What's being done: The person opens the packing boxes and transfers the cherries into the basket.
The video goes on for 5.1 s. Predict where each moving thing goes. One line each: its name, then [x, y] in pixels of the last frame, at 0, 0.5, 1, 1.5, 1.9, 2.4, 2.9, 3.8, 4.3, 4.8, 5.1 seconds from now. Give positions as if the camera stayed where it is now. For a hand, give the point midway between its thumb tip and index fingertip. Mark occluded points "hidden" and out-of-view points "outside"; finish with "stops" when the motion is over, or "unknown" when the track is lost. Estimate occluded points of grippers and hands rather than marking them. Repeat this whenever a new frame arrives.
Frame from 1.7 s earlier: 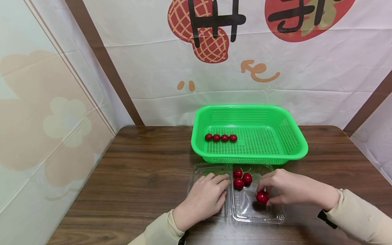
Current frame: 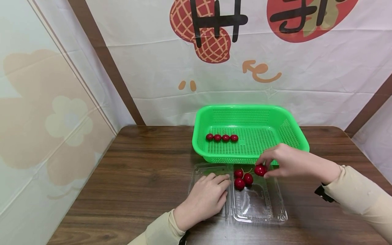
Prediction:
red cherry: [260, 169] [257, 161] [253, 153] [251, 146] [250, 141] [248, 136] [246, 131] [242, 131] [243, 132] stops
right hand: [252, 172] [249, 163] [245, 155] [243, 149] [242, 144] [240, 139] [238, 135] [235, 133] [236, 134] stops

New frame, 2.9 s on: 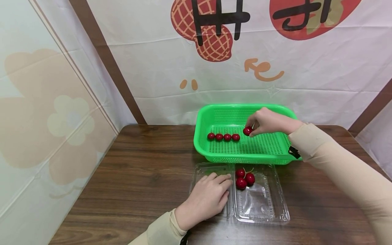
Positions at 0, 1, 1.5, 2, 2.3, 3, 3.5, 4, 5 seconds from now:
red cherry: [247, 131] [244, 130] [245, 132] [244, 133] [245, 134] [244, 137] stops

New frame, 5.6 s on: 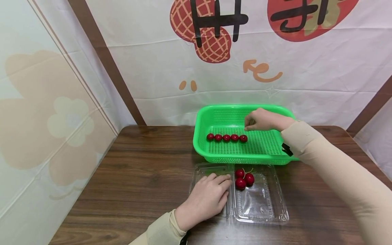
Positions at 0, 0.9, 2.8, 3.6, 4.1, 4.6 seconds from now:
right hand: [237, 131] [240, 140] [250, 172] [246, 179] [241, 179] [239, 183]

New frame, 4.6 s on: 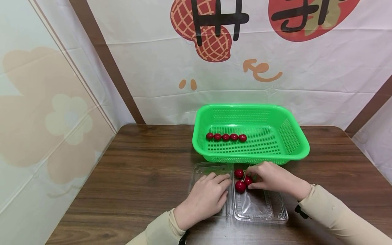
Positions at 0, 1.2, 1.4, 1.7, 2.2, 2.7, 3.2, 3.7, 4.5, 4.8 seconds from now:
red cherry: [248, 181] [249, 180] [250, 179] [252, 179] [255, 178] [258, 174] [260, 167] [260, 156] [258, 139] [257, 136]
right hand: [239, 182] [240, 181] [241, 180] [242, 180] [245, 178] [248, 174] [250, 168] [251, 158] [249, 141] [248, 139]

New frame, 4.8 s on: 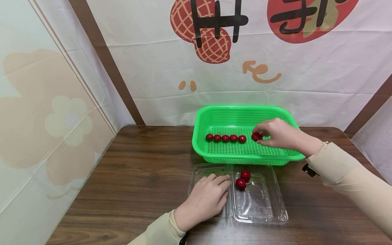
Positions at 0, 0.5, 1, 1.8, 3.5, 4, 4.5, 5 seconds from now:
red cherry: [257, 137] [253, 132] [251, 131] [250, 127] [249, 136] [249, 138] stops
right hand: [247, 139] [244, 136] [242, 133] [241, 130] [242, 137] stops

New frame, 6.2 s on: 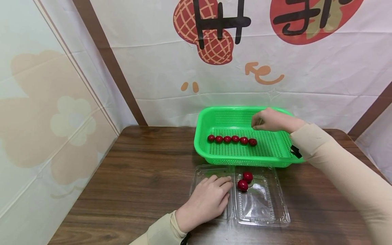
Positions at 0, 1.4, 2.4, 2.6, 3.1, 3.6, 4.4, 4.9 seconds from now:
red cherry: [243, 186] [243, 186] [243, 186] [243, 186] [243, 186] [243, 185] [245, 190] [246, 193]
right hand: [245, 129] [247, 148] [242, 169] [240, 173] unknown

